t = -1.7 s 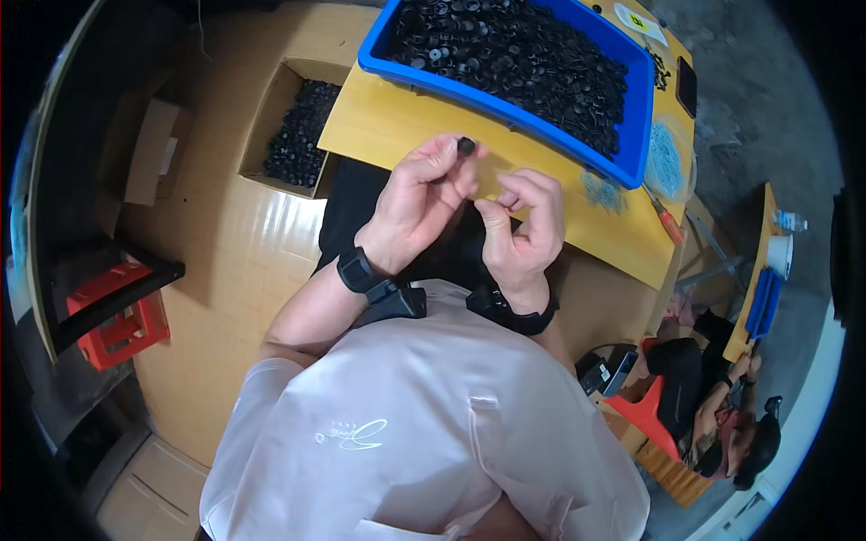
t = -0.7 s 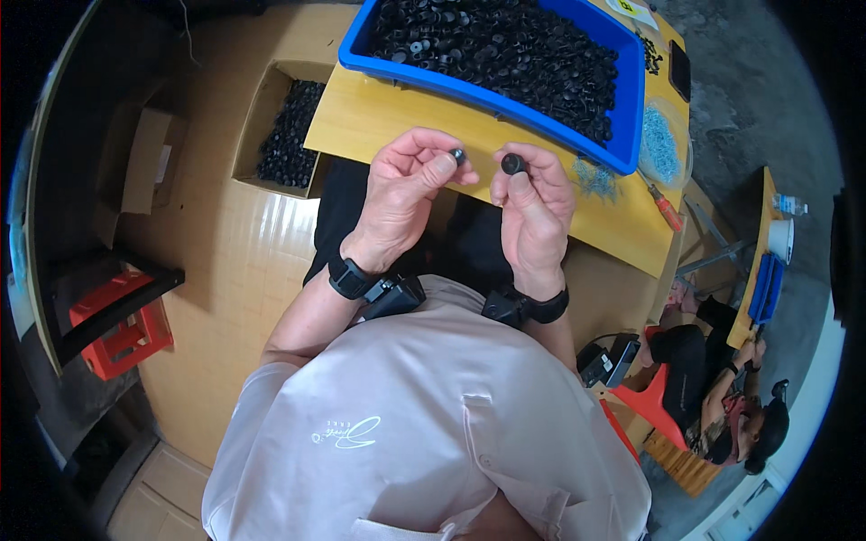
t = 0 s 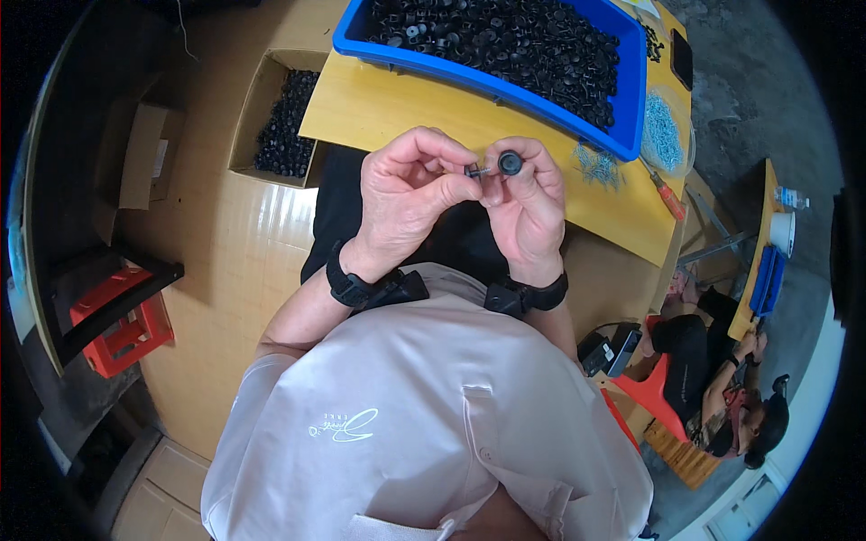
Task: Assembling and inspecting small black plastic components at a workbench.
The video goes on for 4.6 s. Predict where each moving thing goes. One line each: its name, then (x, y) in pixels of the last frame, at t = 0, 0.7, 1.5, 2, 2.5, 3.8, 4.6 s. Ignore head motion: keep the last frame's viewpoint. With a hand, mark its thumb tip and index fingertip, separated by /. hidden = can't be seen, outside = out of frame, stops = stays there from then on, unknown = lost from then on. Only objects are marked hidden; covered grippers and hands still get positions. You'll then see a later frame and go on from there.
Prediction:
round black plastic cap: (510, 162) (508, 168) (500, 172) (504, 173) (509, 173) (497, 182) (489, 172)
left hand: (474, 185)/(466, 157) (473, 185)/(466, 160) (472, 193)/(463, 166) (477, 190)/(467, 160) (453, 178)/(457, 154) (478, 197)/(469, 172) (471, 200)/(462, 170)
right hand: (530, 165)/(502, 147) (519, 177)/(507, 149) (510, 181)/(503, 155) (509, 181)/(509, 150) (515, 186)/(512, 155) (491, 199)/(501, 167) (486, 187)/(496, 159)

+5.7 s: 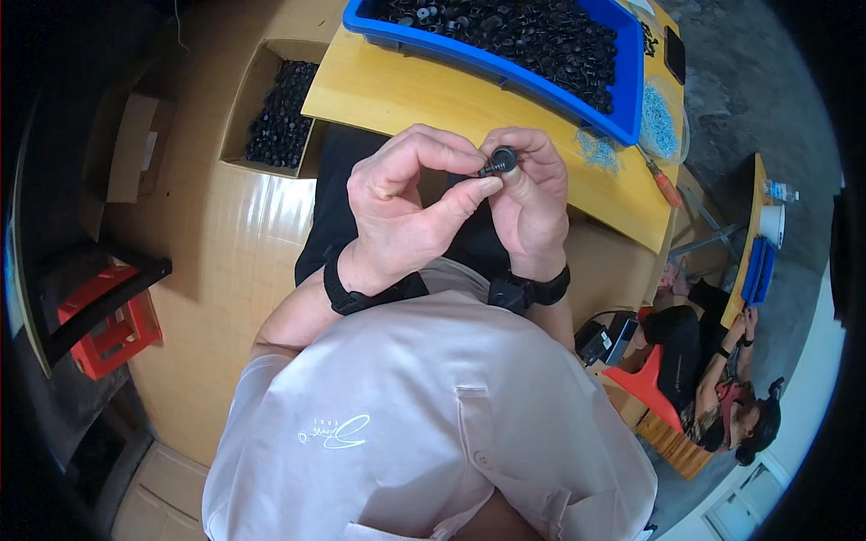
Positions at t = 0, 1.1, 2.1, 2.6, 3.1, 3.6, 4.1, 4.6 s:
round black plastic cap: (503, 160) (500, 172) (499, 175) (497, 179) (499, 182) (498, 178) stops
left hand: (491, 187)/(474, 167) (489, 186)/(479, 181) (495, 194)/(477, 182) (491, 191)/(478, 186) (495, 194)/(478, 190) (493, 193)/(473, 188) (496, 192)/(479, 174) (502, 193)/(484, 177)
right hand: (507, 171)/(507, 141) (499, 182)/(506, 156) (505, 185)/(501, 156) (497, 188)/(502, 163) (496, 191)/(500, 169) (497, 189)/(500, 168) (498, 186)/(504, 164) (504, 185)/(503, 156)

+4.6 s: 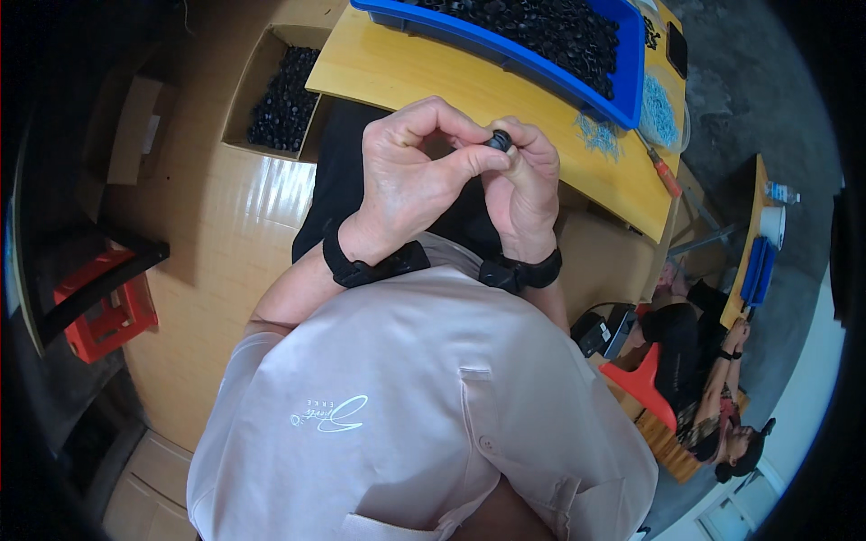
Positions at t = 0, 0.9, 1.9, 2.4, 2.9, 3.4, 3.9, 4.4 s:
left hand: (502, 158)/(484, 142) (499, 156)/(483, 137) (496, 145)/(483, 129) (502, 145)/(485, 129) (508, 147)/(491, 137) (498, 145)/(486, 140) (491, 128)/(485, 135) (496, 128)/(490, 141)
right hand: (504, 152)/(503, 125) (497, 151)/(504, 130) (502, 142)/(505, 122) (493, 158)/(504, 122) (511, 145)/(508, 121) (512, 140)/(503, 119) (509, 134)/(501, 115) (517, 134)/(511, 118)

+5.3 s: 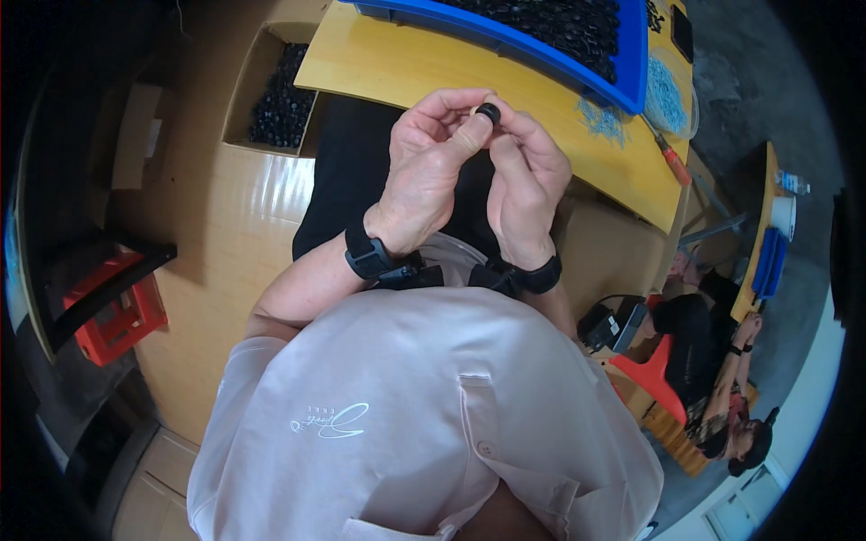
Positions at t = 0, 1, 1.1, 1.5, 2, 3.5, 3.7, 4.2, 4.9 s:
black plastic disc with metal stem: (484, 116) (489, 121) (488, 123) (483, 124) (488, 115) (379, 79) (371, 74) (331, 61) hidden
round black plastic cap: (489, 112) (489, 114) (489, 116) (484, 116) (489, 107) (383, 74) (374, 68) (335, 56) hidden
left hand: (484, 119)/(490, 94) (494, 125)/(484, 89) (494, 126)/(485, 89) (492, 126)/(481, 88) (492, 116)/(481, 81) (373, 81)/(388, 60) (365, 76)/(382, 60) (319, 71)/(343, 45) (225, 95)/(251, 97)
right hand: (486, 137)/(497, 105) (476, 143)/(490, 101) (477, 144)/(491, 101) (472, 143)/(484, 100) (474, 133)/(485, 97) (471, 108)/(479, 69) (470, 103)/(479, 68) (464, 100)/(472, 64) (478, 112)/(481, 83)

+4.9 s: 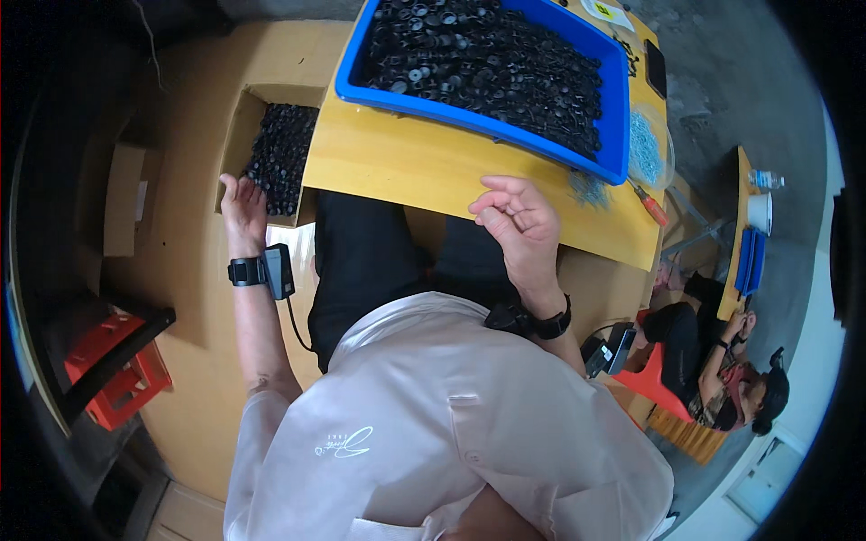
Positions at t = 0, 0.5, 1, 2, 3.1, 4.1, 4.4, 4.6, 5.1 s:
small black plastic disc: hidden hidden hidden (495, 166) (470, 193) (524, 200) (520, 201) (518, 201) (511, 202)
thin metal pin: hidden hidden hidden hidden hidden (561, 199) (542, 208) stops
left hand: (221, 176)/(246, 175) (264, 142)/(284, 143) (373, 163)/(393, 175) (490, 168)/(490, 151) (463, 191)/(474, 186) (514, 189)/(528, 192) (531, 196)/(535, 200) stops
right hand: (485, 211)/(486, 182) (568, 146)/(569, 137) (524, 96)/(524, 94) (522, 180)/(537, 164) (614, 201)/(617, 200) (567, 203)/(570, 199) (550, 211)/(551, 206) (549, 212)/(554, 198) (551, 212)/(562, 199)

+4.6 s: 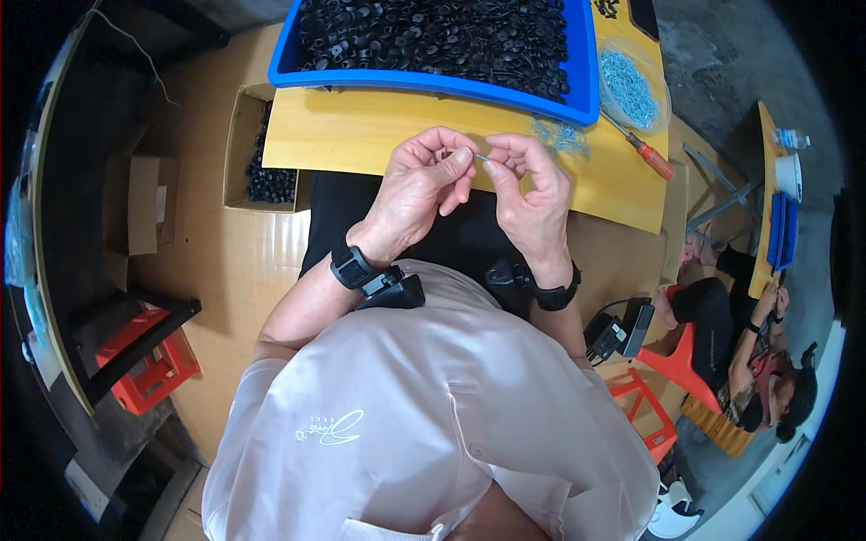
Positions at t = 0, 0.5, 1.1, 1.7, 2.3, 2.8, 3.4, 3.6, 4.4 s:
small black plastic disc: (455, 154) (446, 155) (443, 158) (438, 156) (435, 157) hidden hidden hidden (426, 150)
thin metal pin: (482, 158) (480, 157) (478, 164) (477, 160) (469, 158) (469, 159) (469, 155) (470, 156) (436, 141)
left hand: (467, 146)/(475, 150) (467, 146)/(471, 155) (464, 144)/(463, 163) (460, 145)/(459, 162) (458, 142)/(455, 157) (456, 143)/(457, 160) (455, 140)/(458, 161) (452, 140)/(455, 160) (423, 129)/(430, 149)
right hand: (496, 162)/(496, 144) (494, 161)/(499, 142) (491, 165)/(495, 149) (485, 161)/(488, 159) (480, 161)/(486, 158) (483, 159)/(486, 158) (486, 158)/(485, 154) (488, 160)/(486, 151) (554, 155)/(558, 142)

